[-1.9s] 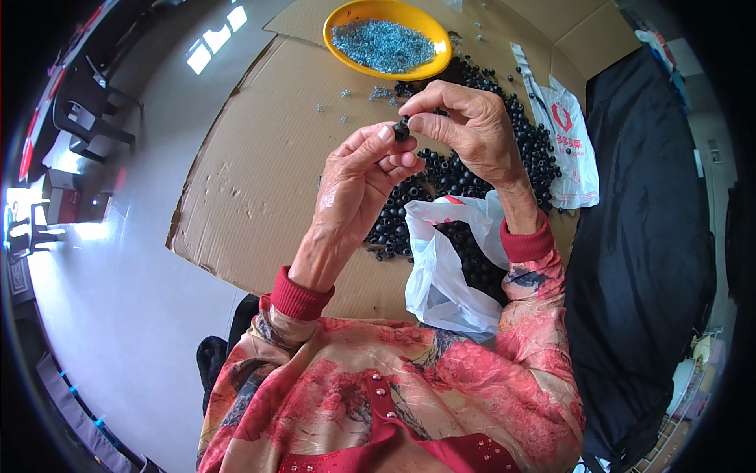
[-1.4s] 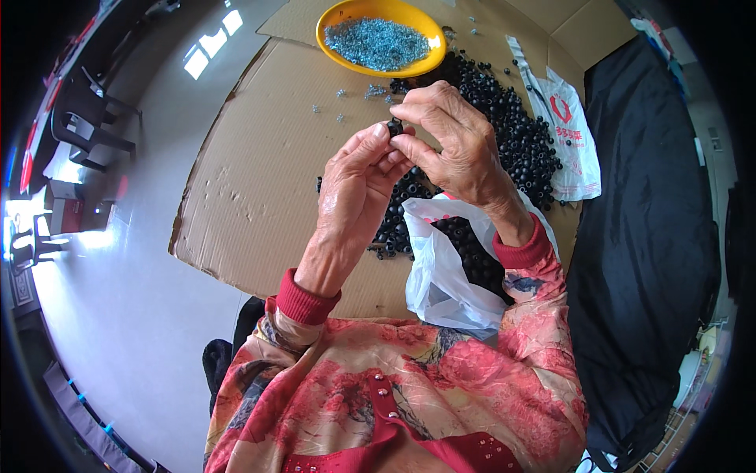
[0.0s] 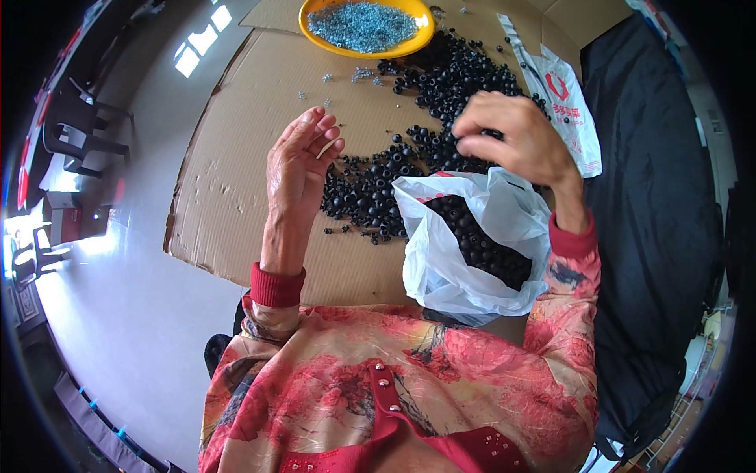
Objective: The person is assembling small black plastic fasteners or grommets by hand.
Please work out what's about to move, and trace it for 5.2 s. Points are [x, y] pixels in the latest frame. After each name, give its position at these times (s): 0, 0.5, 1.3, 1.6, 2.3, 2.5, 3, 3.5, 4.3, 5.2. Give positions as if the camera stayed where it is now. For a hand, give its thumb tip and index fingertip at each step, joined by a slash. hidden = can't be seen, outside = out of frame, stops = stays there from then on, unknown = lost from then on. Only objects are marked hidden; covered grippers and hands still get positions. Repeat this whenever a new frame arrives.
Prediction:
round black plastic fastener: hidden hidden [369, 119] [361, 124] [360, 131] [354, 132] [350, 142] [303, 139] [313, 147] [340, 153]
left hand: [306, 116]/[322, 112] [286, 136]/[296, 132] [356, 122]/[374, 129] [347, 127]/[367, 131] [345, 133]/[368, 138] [341, 133]/[364, 137] [341, 139]/[357, 141] [294, 141]/[304, 136] [310, 152]/[312, 146] [338, 157]/[337, 151]
right hand: [468, 151]/[469, 138] [405, 133]/[401, 136] [373, 127]/[366, 108] [368, 133]/[362, 117] [365, 140]/[359, 125] [358, 139]/[351, 128] [352, 141]/[343, 127] [415, 111]/[404, 112] [390, 137]/[394, 116] [408, 116]/[408, 97]

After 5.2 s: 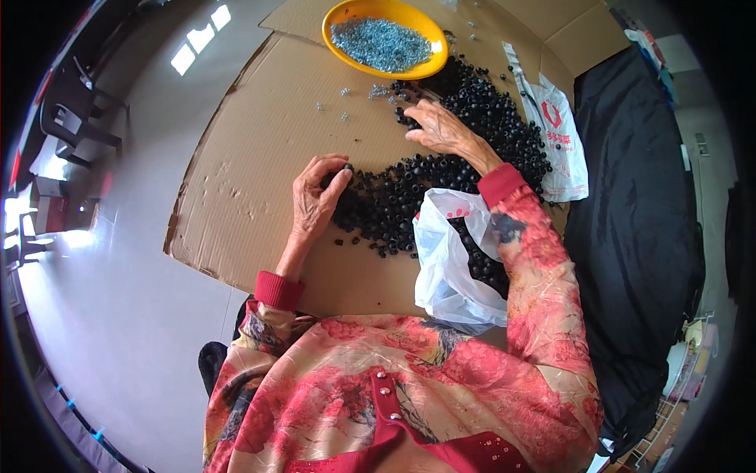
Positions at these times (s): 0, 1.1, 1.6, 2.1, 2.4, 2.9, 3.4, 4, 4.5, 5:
round black plastic fastener: [348, 168] [335, 136] [358, 133] [370, 134] [375, 137] [371, 139] [378, 142] [329, 107] [342, 110] [378, 119]
small metal spring: hidden [402, 106] [381, 121] [380, 131] [378, 133] [374, 137] [381, 141] hidden hidden hidden
left hand: [347, 172]/[344, 166] [330, 142]/[332, 135] [347, 137]/[362, 135] [358, 138]/[371, 130] [362, 142]/[372, 132] [358, 144]/[377, 134] [361, 143]/[379, 133] [315, 115]/[335, 108] [329, 115]/[348, 109] [363, 123]/[380, 119]
right hand: [410, 136]/[410, 117] [412, 105]/[411, 105] [388, 125]/[390, 118] [392, 127]/[399, 125] [390, 134]/[394, 130] [385, 131]/[387, 119] [385, 122]/[382, 113] [407, 119]/[402, 117] [411, 105]/[408, 101] [409, 112]/[405, 99]

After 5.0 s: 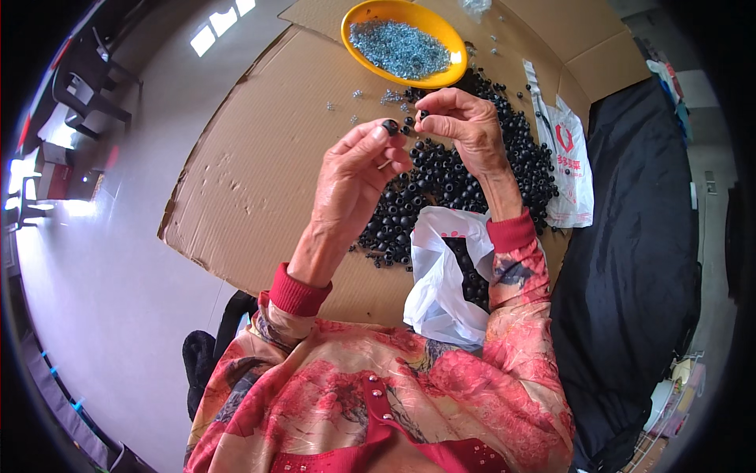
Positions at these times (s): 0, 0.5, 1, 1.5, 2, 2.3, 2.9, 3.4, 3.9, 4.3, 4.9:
round black plastic fastener: [390, 127] [396, 132] [398, 136] [397, 134] [400, 135] [399, 133] [397, 138] [394, 134] [401, 141] [402, 149] [417, 152]
small black plastic plunger: [423, 115] [411, 125] [407, 132] [408, 130] [408, 128] [408, 126] [405, 131] [402, 126] hidden hidden hidden
left hand: [374, 129]/[393, 127] [380, 135]/[400, 129] [383, 141]/[399, 130] [383, 141]/[398, 130] [385, 137]/[401, 131] [384, 135]/[398, 130] [376, 136]/[396, 132] [373, 134]/[394, 132] [380, 139]/[399, 142] [384, 146]/[400, 150] [395, 148]/[412, 154]
right hand: [423, 123]/[421, 108] [418, 131]/[412, 116] [413, 135]/[413, 121] [411, 135]/[410, 123] [413, 133]/[411, 123] [412, 129]/[409, 120] [416, 135]/[412, 122] [405, 147]/[410, 124] [403, 151]/[410, 129] [408, 157]/[412, 137] [423, 163]/[431, 145]

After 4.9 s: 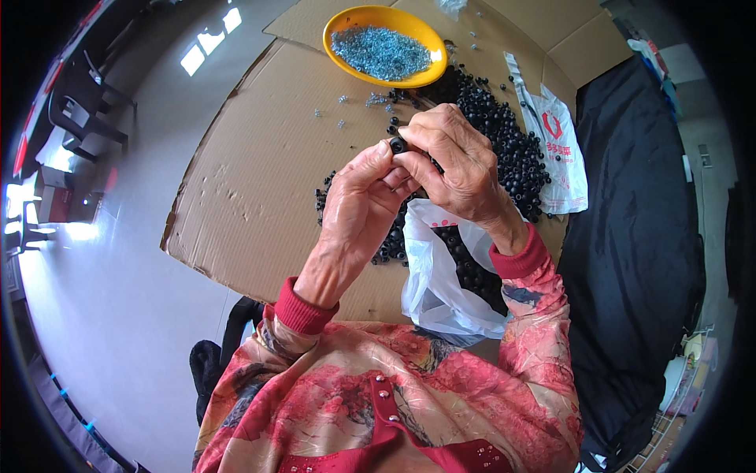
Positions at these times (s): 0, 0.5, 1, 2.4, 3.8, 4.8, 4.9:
round black plastic fastener: [398, 145] [398, 149] [415, 163] hidden hidden hidden hidden
white plastic bag of fasteners: [455, 270] [455, 270] [455, 270] [458, 257] [438, 257] stops
left hand: [377, 144]/[394, 148] [379, 144]/[396, 150] [395, 157]/[413, 159] [413, 266]/[424, 238] [364, 154]/[371, 161] [355, 145]/[361, 149] [360, 144]/[364, 146]
right hand: [405, 155]/[409, 136] [403, 163]/[412, 135] [419, 177]/[428, 155] [452, 147]/[444, 146] [402, 127]/[398, 118] [407, 130]/[405, 124] [406, 132]/[400, 124]

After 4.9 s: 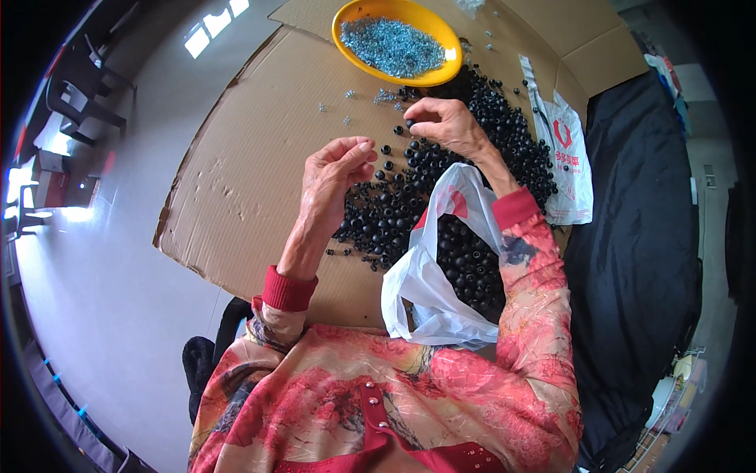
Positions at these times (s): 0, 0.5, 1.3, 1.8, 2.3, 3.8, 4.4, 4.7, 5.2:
round black plastic fastener: [410, 123] [399, 130] [370, 148] [303, 122] [328, 123] [372, 128] [381, 132] [387, 134] [389, 136]
left hand: [366, 144]/[371, 145] [389, 144]/[392, 134] [353, 142]/[380, 144] [291, 127]/[308, 122] [315, 127]/[336, 121] [356, 131]/[379, 128] [365, 136]/[385, 127] [372, 137]/[390, 127] [372, 138]/[391, 130]
right hand: [415, 132]/[409, 123] [403, 147]/[399, 134] [380, 155]/[380, 135] [358, 122]/[355, 117] [360, 112]/[362, 109] [436, 115]/[435, 114] [409, 133]/[402, 119] [407, 140]/[404, 123] [412, 140]/[405, 126]

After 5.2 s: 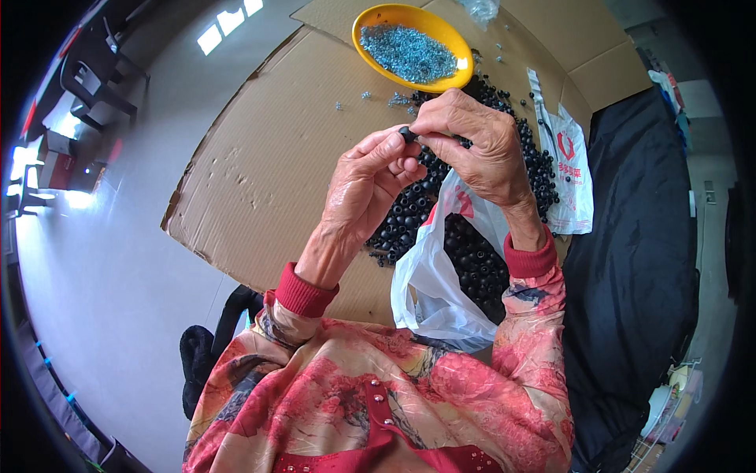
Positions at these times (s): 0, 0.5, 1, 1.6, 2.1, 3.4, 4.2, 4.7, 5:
round black plastic fastener: [406, 134] [411, 132] [408, 134] [410, 136] [410, 134] [451, 164] hidden hidden hidden
left hand: [390, 135]/[408, 129] [393, 133]/[413, 128] [388, 133]/[409, 135] [389, 135]/[408, 133] [389, 135]/[405, 134] [405, 144]/[421, 145] [354, 129]/[363, 128] [399, 141]/[415, 145] [395, 155]/[408, 153]
right hand: [428, 138]/[423, 124] [429, 132]/[423, 120] [432, 133]/[428, 122] [431, 131]/[430, 122] [427, 135]/[433, 122] [458, 176]/[466, 159] [414, 135]/[409, 128] [416, 154]/[415, 140] [439, 122]/[435, 113]

